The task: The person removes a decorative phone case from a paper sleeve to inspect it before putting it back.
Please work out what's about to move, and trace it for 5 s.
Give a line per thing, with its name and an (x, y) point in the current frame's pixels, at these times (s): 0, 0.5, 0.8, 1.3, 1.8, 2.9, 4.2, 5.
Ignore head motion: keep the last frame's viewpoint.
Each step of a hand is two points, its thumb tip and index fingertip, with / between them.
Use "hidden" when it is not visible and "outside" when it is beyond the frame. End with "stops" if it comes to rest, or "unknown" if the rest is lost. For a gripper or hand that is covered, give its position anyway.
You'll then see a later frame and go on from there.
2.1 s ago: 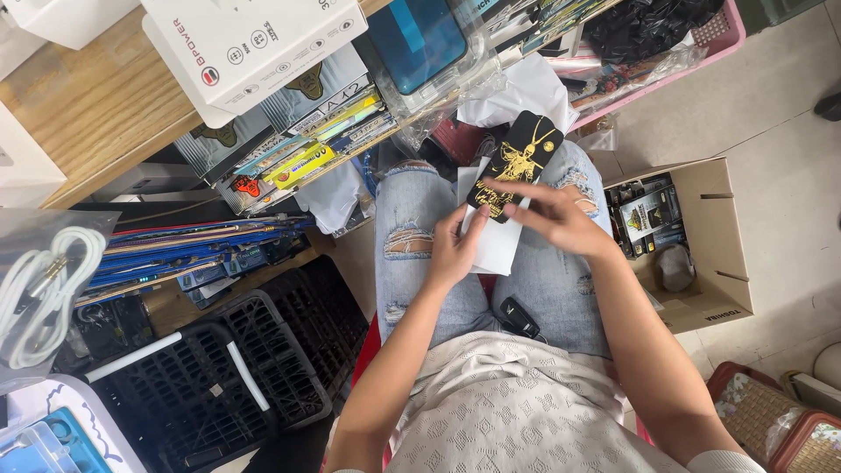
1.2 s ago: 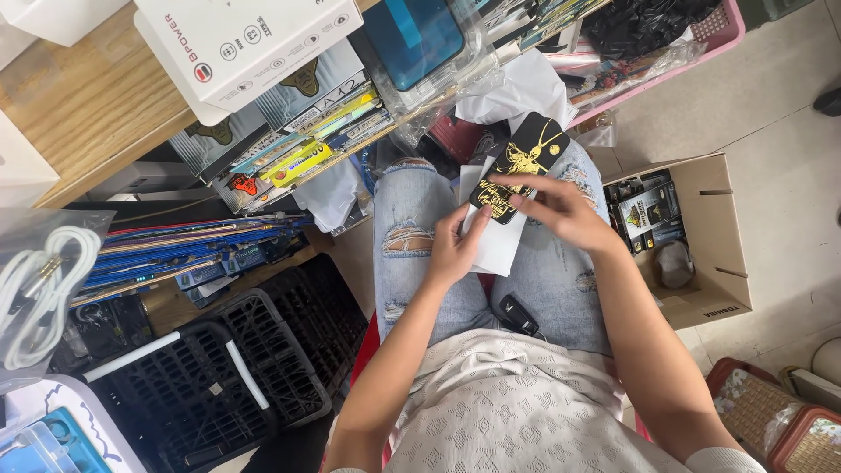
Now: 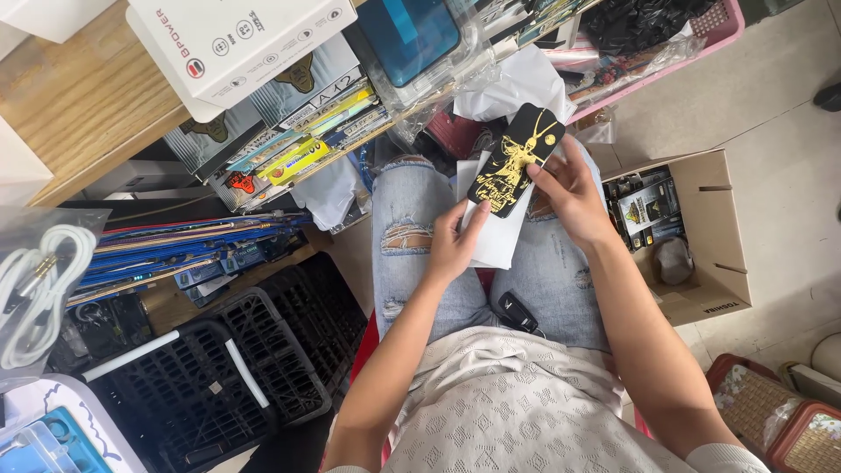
black screen protector with gold winged figure: (516, 160) (514, 178) (564, 134) (545, 139) (528, 150) (515, 161) hidden hidden
white paper sleeve (first): (494, 236) (501, 247) (504, 236) (499, 230) (498, 231) (499, 230) (500, 206) (669, 203)
stack of white paper sleeves: (465, 177) (469, 182) (480, 181) (466, 177) (467, 175) (466, 177) (463, 177) (501, 211)
right hand: (529, 166)/(540, 123) (520, 175)/(516, 170) (581, 133)/(582, 112) (558, 142)/(560, 119) (533, 159)/(531, 136) (532, 168)/(534, 133) (523, 169)/(516, 142) (707, 205)/(712, 193)

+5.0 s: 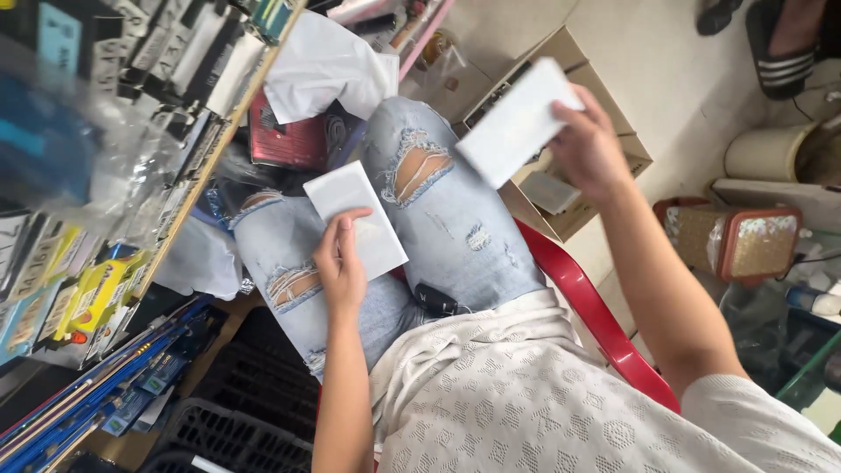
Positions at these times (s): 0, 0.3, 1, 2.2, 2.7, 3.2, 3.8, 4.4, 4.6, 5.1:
white paper sleeve (first): (520, 122) (577, 160) (543, 193) hidden hidden hidden hidden hidden hidden hidden
black screen protector with gold gorilla logo (first): hidden hidden hidden hidden hidden (363, 132) (347, 168) (322, 174) (314, 173) (323, 176)
white paper sleeve (second): (356, 219) (357, 218) (356, 216) (337, 202) (356, 219) (354, 222) (363, 251) (359, 251) (354, 257) (355, 257)
stack of white paper sleeves: (356, 222) (357, 220) (357, 219) (300, 228) (313, 212) (316, 213) (316, 212) (303, 209) (295, 212) (297, 213)
left hand: (343, 222)/(369, 214) (347, 215)/(372, 208) (346, 216)/(366, 209) (333, 235)/(298, 207) (352, 231)/(351, 223) (351, 231)/(357, 225) (350, 232)/(360, 221) (336, 227)/(353, 225) stops
right hand: (553, 109)/(554, 93) (603, 160)/(621, 148) (556, 191)/(561, 183) (353, 147)/(346, 139) (358, 167)/(359, 174) (359, 106)/(365, 123) (341, 142)/(339, 137) (326, 212)/(293, 197) (326, 240)/(301, 241) (338, 190)/(302, 155)

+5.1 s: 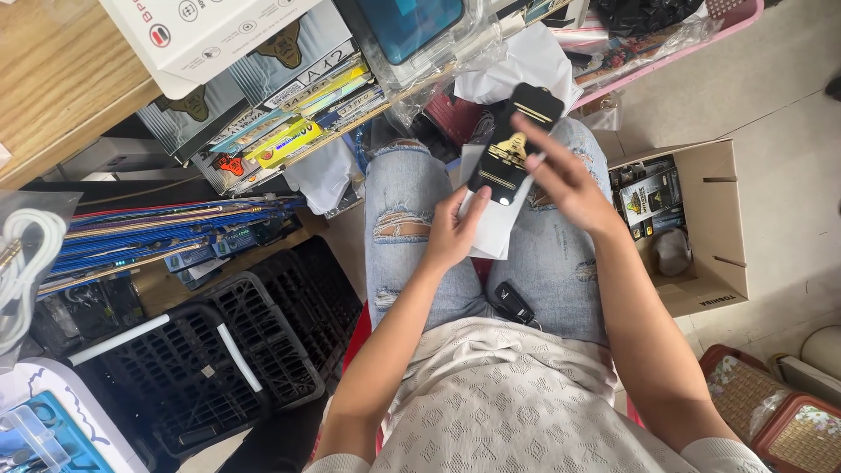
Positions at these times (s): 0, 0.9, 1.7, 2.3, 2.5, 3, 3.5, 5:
black screen protector with gold gorilla logo (first): (516, 145) (513, 144) (518, 144) (509, 140) (508, 139) (515, 147) (487, 131) (524, 151)
stack of white paper sleeves: (469, 164) (469, 163) (471, 163) (463, 163) (462, 162) (473, 163) (448, 160) (479, 165)
left hand: (493, 192)/(500, 201) (492, 190)/(502, 196) (487, 193)/(496, 201) (489, 188)/(500, 196) (485, 186)/(496, 196) (489, 196)/(498, 199) (469, 182)/(480, 183) (503, 198)/(509, 206)
right hand: (528, 161)/(514, 120) (531, 155)/(534, 102) (506, 187)/(484, 170) (498, 189)/(479, 153) (494, 205)/(471, 182) (533, 143)/(551, 88) (495, 200)/(478, 195) (538, 143)/(544, 94)

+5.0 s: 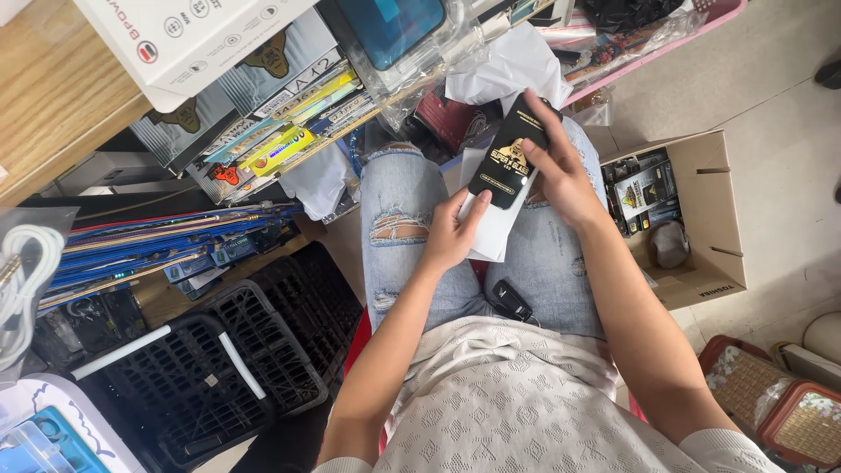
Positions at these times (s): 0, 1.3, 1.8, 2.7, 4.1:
black screen protector with gold gorilla logo (first): (514, 150) (484, 133) (486, 133) (504, 140) (522, 145)
white paper sleeve (second): (491, 227) (477, 215) (479, 215) (485, 226) (483, 223)
stack of white paper sleeves: (470, 166) (443, 162) (445, 162) (458, 163) (462, 162)
left hand: (495, 197)/(502, 205) (465, 181)/(477, 192) (471, 178)/(484, 191) (477, 192)/(486, 200) (471, 191)/(484, 189)
right hand: (527, 141)/(531, 93) (494, 177)/(471, 157) (506, 164)/(486, 146) (486, 202)/(461, 183) (526, 129)/(526, 126)

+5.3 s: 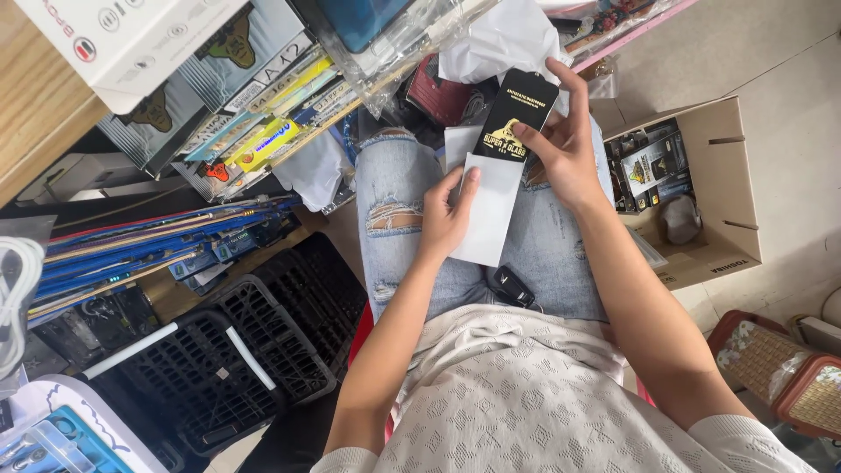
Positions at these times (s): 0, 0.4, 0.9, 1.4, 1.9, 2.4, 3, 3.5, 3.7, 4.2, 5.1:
black screen protector with gold gorilla logo (first): (514, 124) (493, 136) hidden hidden hidden hidden hidden hidden hidden hidden hidden
white paper sleeve (second): (484, 210) (482, 210) (478, 206) (542, 161) (750, 195) (630, 243) (650, 244) hidden hidden hidden hidden
white paper sleeve (third): hidden hidden hidden (481, 186) (509, 185) (505, 186) (500, 186) (488, 177) (485, 167) (485, 180) (473, 171)
stack of white paper sleeves: (457, 147) (453, 146) (460, 140) (481, 183) (509, 185) (505, 186) (500, 186) (445, 149) (455, 145) (460, 151) (439, 147)
left hand: (475, 175)/(488, 171) (474, 168)/(485, 167) (465, 160)/(482, 169) (485, 177)/(496, 174) (514, 182)/(521, 187) (510, 184)/(522, 187) (504, 182)/(517, 171) (474, 174)/(464, 148) (492, 179)/(475, 151) (494, 184)/(484, 181) (469, 165)/(475, 171)
right hand: (514, 127)/(546, 68) (510, 140)/(506, 107) (489, 174)/(478, 158) (563, 121)/(560, 108) (803, 202)/(804, 206) (647, 248)/(650, 239) (678, 172)/(673, 161) (509, 126)/(509, 113) (517, 118)/(514, 114) (505, 145)/(505, 147) (615, 65)/(579, 66)

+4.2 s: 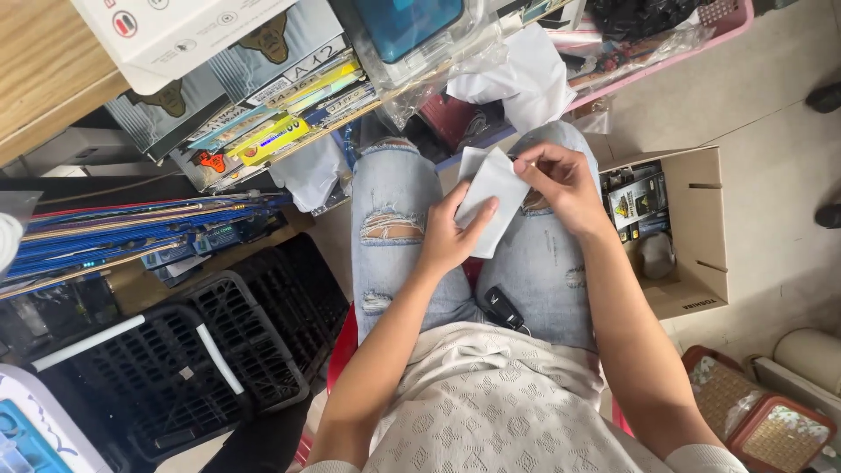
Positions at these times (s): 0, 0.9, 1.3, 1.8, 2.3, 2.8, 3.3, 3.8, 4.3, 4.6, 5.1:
black screen protector with gold gorilla logo (second): hidden (587, 125) (521, 151) (506, 137) (514, 147) (516, 148) (497, 136) (507, 144) (485, 130) (492, 135) (509, 147)
white paper sleeve (third): (491, 198) (482, 189) (486, 222) (476, 223) (482, 223) (483, 224) (474, 220) (480, 222) (470, 215) (475, 218) (480, 224)
stack of white paper sleeves: (470, 168) (451, 162) (465, 163) (450, 159) (459, 161) (461, 160) (443, 158) (454, 160) (434, 156) (440, 157) (456, 164)
left hand: (501, 203)/(490, 199) (479, 183)/(482, 189) (483, 188)/(490, 195) (466, 177)/(479, 190) (479, 184)/(489, 192) (482, 183)/(492, 192) (461, 177)/(476, 191) (472, 177)/(487, 188) (452, 177)/(468, 181) (458, 176)/(470, 196) (473, 181)/(487, 194)
right hand: (514, 167)/(514, 169) (630, 105)/(592, 101) (552, 132)/(558, 109) (486, 196)/(461, 178) (533, 141)/(523, 102) (531, 145)/(516, 109) (484, 194)/(459, 177) (529, 142)/(528, 96) (491, 200)/(467, 200) (510, 174)/(480, 172) (512, 158)/(509, 107)

